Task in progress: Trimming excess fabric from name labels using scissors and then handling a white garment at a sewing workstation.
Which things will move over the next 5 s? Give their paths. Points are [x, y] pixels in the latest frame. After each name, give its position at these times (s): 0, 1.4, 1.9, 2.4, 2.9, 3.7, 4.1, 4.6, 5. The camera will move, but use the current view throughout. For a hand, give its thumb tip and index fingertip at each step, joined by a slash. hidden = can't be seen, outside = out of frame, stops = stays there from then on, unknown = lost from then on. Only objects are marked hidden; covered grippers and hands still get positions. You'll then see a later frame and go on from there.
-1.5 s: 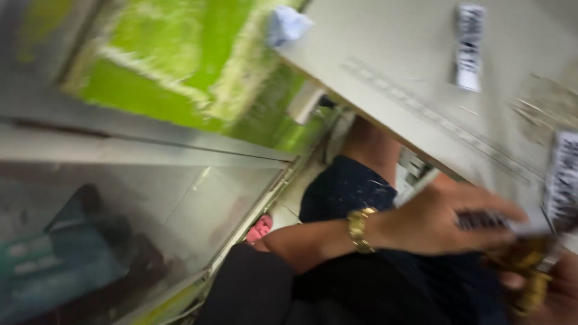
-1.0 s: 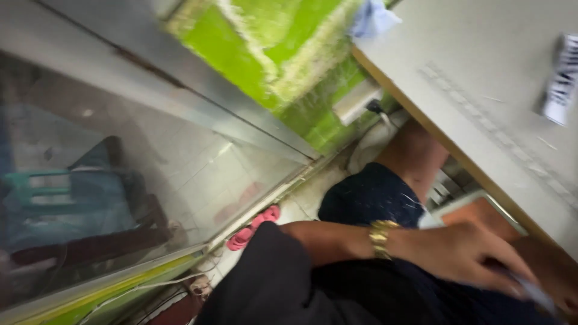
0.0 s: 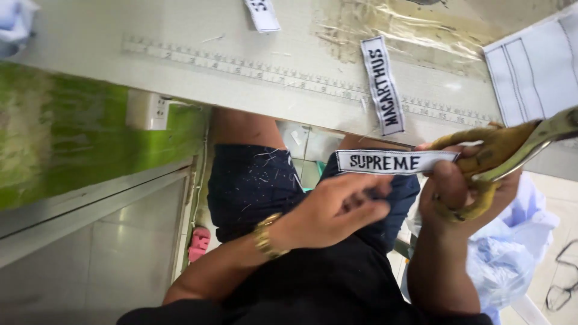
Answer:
large scissors with yellow-wrapped handles: [540, 135] [441, 127] [436, 116] [403, 147] [361, 166] [359, 167] [364, 167] [419, 139] [453, 146]
white SUPREME name label: [396, 162] [365, 158] [371, 167] [348, 95] [339, 87] [344, 82] [348, 93] [284, 18] [283, 34]
left hand: [383, 209]/[394, 184] [361, 147]/[373, 136] [369, 156]/[381, 139] [347, 124]/[348, 85] [340, 119]/[332, 58] [343, 116]/[331, 57] [352, 127]/[338, 66] [295, 54]/outside [394, 79]/[427, 68]
right hand: [439, 168]/[472, 151] [377, 182]/[392, 175] [378, 181]/[399, 162] [368, 202]/[384, 187] [364, 237]/[349, 198] [352, 231]/[354, 211] [362, 232]/[355, 200] [392, 207]/[404, 194] [425, 209]/[427, 189]

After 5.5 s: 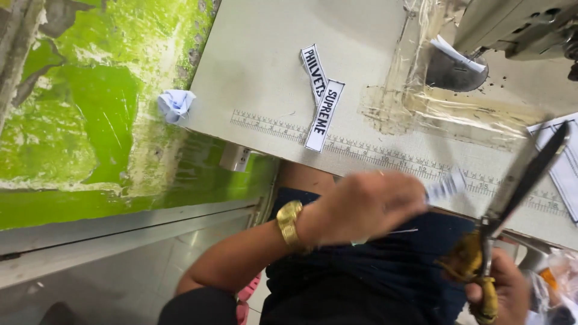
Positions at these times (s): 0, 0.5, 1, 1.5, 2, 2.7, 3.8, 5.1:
large scissors with yellow-wrapped handles: [489, 224] [414, 228] [410, 220] [413, 218] [413, 216] [416, 222] stops
white MACARTHUS name label: [432, 191] [398, 130] [398, 129] [401, 127] [401, 128] [403, 130] [408, 160] [413, 191]
left hand: [423, 206]/[421, 203] [398, 163]/[403, 118] [403, 166]/[400, 121] [405, 164]/[402, 121] [402, 162]/[400, 121] [403, 168]/[400, 126] [412, 199]/[404, 149] [406, 193]/[404, 154]
right hand: [467, 288]/[465, 256] [417, 295]/[401, 268] [406, 286]/[401, 257] [404, 280]/[407, 256] [402, 278]/[409, 258] [399, 280]/[413, 263] [401, 276]/[410, 258] [393, 244]/[389, 242]

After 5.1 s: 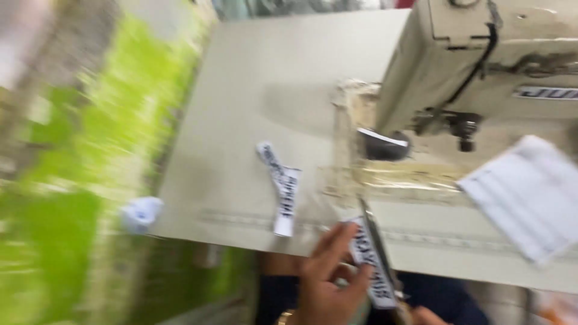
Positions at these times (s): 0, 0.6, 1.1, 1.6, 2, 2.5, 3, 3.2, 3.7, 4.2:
large scissors with yellow-wrapped handles: [392, 280] [395, 309] [400, 300] [431, 309] [425, 308] [427, 306] [452, 264] [416, 237] [541, 237] [488, 245]
white MACARTHUS name label: [371, 263] [366, 269] [367, 269] [342, 310] [340, 317] [340, 317] [346, 318] outside [421, 275] [406, 235]
left hand: [365, 266]/[353, 229] [368, 280]/[354, 238] [367, 278]/[357, 239] [350, 300]/[364, 279] [349, 305]/[365, 285] [349, 304]/[365, 285] [354, 308]/[371, 292] [369, 321]/[385, 288] [325, 284]/[326, 274] [407, 273]/[405, 259]
right hand: [378, 316]/[373, 314] outside outside outside outside outside outside/[464, 318] [402, 312]/[415, 284] [473, 279]/[493, 245] [420, 288]/[444, 260]

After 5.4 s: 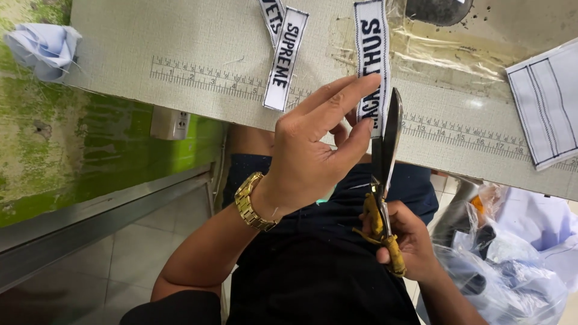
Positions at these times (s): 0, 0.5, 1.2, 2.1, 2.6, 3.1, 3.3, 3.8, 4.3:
large scissors with yellow-wrapped handles: [377, 187] [377, 188] [375, 190] [380, 190] [382, 188] [386, 187] [382, 191] [394, 191] [395, 186]
white MACARTHUS name label: [372, 69] [373, 70] [366, 77] [375, 101] [377, 112] [384, 124] [375, 128] [380, 149] [386, 155]
left hand: [366, 117]/[375, 80] [367, 118]/[374, 82] [360, 115]/[367, 77] [371, 137]/[373, 91] [373, 146]/[373, 99] [374, 155]/[379, 107] [376, 147]/[372, 98] [381, 163]/[374, 113] [388, 169]/[381, 123]
right hand: [381, 257]/[373, 224] [371, 254]/[373, 228] [365, 252]/[372, 230] [374, 256]/[375, 230] [372, 255]/[377, 230] [373, 251]/[379, 228] [372, 255]/[376, 231] [385, 254]/[383, 221] [380, 252]/[378, 217]

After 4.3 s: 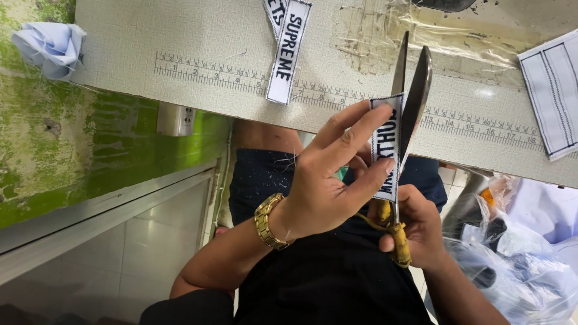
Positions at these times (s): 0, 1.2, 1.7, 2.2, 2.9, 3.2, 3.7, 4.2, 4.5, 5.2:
large scissors with yellow-wrapped handles: [397, 179] [458, 161] [468, 159] [441, 169] [524, 209] [554, 185] outside [576, 156] outside [543, 125]
white MACARTHUS name label: [387, 147] [384, 99] [360, 172] [363, 220] [406, 229] [412, 218] [451, 212] [413, 209] [421, 204] [411, 190]
left hand: [389, 161]/[380, 115] [414, 107]/[411, 64] [360, 178]/[366, 161] [372, 231]/[373, 185] [360, 166]/[369, 149] [301, 162]/[287, 137] [410, 181]/[416, 108] [400, 226]/[398, 186] [399, 213]/[383, 224] [433, 208]/[421, 211]
right hand: [382, 246]/[381, 210] [437, 234]/[434, 210] [438, 225]/[441, 203] [391, 216]/[408, 206] [446, 234]/[465, 229] [456, 223]/[482, 209] [502, 224]/[529, 206] [463, 213]/[500, 171] [455, 186]/[497, 159] [441, 192]/[485, 144]

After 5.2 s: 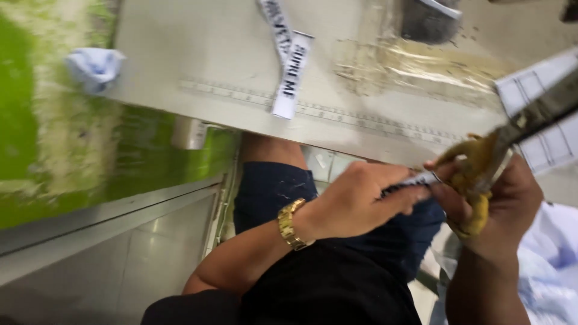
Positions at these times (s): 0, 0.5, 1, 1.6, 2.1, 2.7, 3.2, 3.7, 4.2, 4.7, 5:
large scissors with yellow-wrapped handles: [517, 126] [520, 102] [496, 152] [389, 190] [385, 188] [468, 158] [552, 129] [547, 165] [443, 132] [466, 63] [461, 57]
white MACARTHUS name label: [406, 185] [410, 179] [372, 124] [377, 112] [372, 111] [409, 154] [438, 193] [409, 182] [380, 222] [382, 178] [394, 143]
left hand: [425, 196]/[416, 202] [351, 198]/[351, 173] [373, 159]/[380, 129] [382, 154]/[370, 98] [379, 151]/[362, 94] [394, 166]/[391, 119] [336, 158]/[344, 160] [390, 189]/[392, 199] [385, 224]/[358, 216] [375, 208]/[371, 227] [365, 196]/[357, 151]
right hand: [434, 188]/[471, 145] [446, 170]/[463, 151] [449, 219]/[457, 202] [375, 254]/[388, 222] [371, 243]/[387, 225] [421, 218]/[445, 197] [452, 189]/[485, 159] [434, 197]/[472, 179] [397, 209]/[421, 182] [407, 145]/[445, 128] [412, 130]/[447, 106]

